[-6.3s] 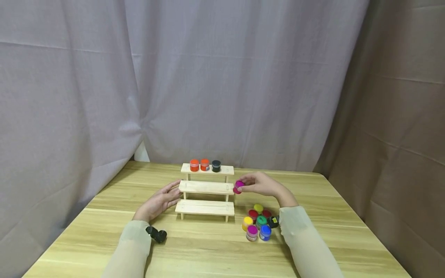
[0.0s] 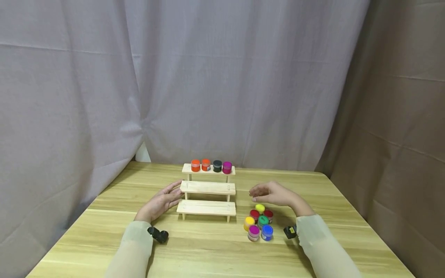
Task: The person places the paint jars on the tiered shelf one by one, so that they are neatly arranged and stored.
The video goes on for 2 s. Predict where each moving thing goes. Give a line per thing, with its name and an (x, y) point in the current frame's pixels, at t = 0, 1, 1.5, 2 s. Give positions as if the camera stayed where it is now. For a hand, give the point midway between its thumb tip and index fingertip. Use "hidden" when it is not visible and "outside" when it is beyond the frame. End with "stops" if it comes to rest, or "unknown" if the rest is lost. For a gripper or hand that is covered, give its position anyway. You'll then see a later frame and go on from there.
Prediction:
lemon yellow paint jar: (260, 209) (259, 209) (258, 205) (247, 196)
right hand: (259, 196) (265, 208) (264, 204) (253, 194)

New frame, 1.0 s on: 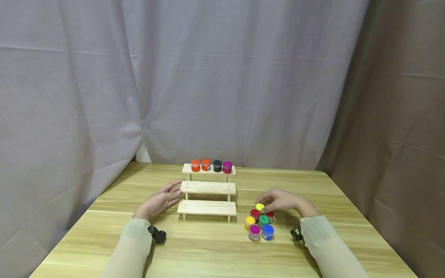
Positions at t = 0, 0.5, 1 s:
lemon yellow paint jar: (260, 208) (259, 205) (247, 196)
right hand: (266, 207) (264, 204) (253, 194)

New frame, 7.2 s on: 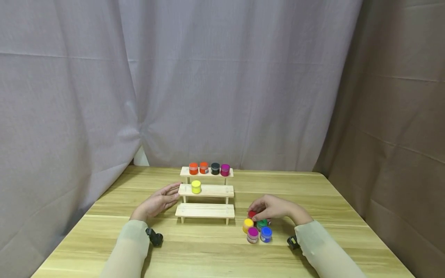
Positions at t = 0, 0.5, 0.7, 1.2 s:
red paint jar: (252, 216) (251, 212) (249, 209) (241, 200)
right hand: (258, 215) (258, 209) (255, 206) (248, 198)

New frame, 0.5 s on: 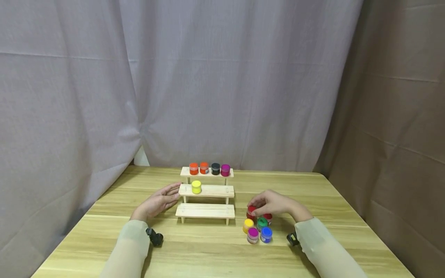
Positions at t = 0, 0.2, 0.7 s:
red paint jar: (252, 212) (250, 209) (241, 200)
right hand: (258, 210) (256, 206) (248, 198)

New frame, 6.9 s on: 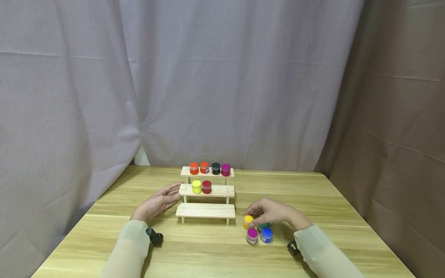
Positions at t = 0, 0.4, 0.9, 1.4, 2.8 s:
golden yellow paint jar: (248, 222) (248, 222) (248, 217) (244, 210) (222, 191)
right hand: (255, 220) (255, 220) (255, 215) (251, 208) (230, 191)

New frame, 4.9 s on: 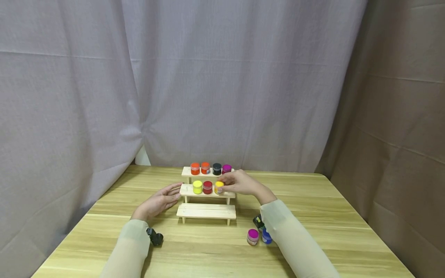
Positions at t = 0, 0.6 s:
right hand: (226, 185) (235, 186)

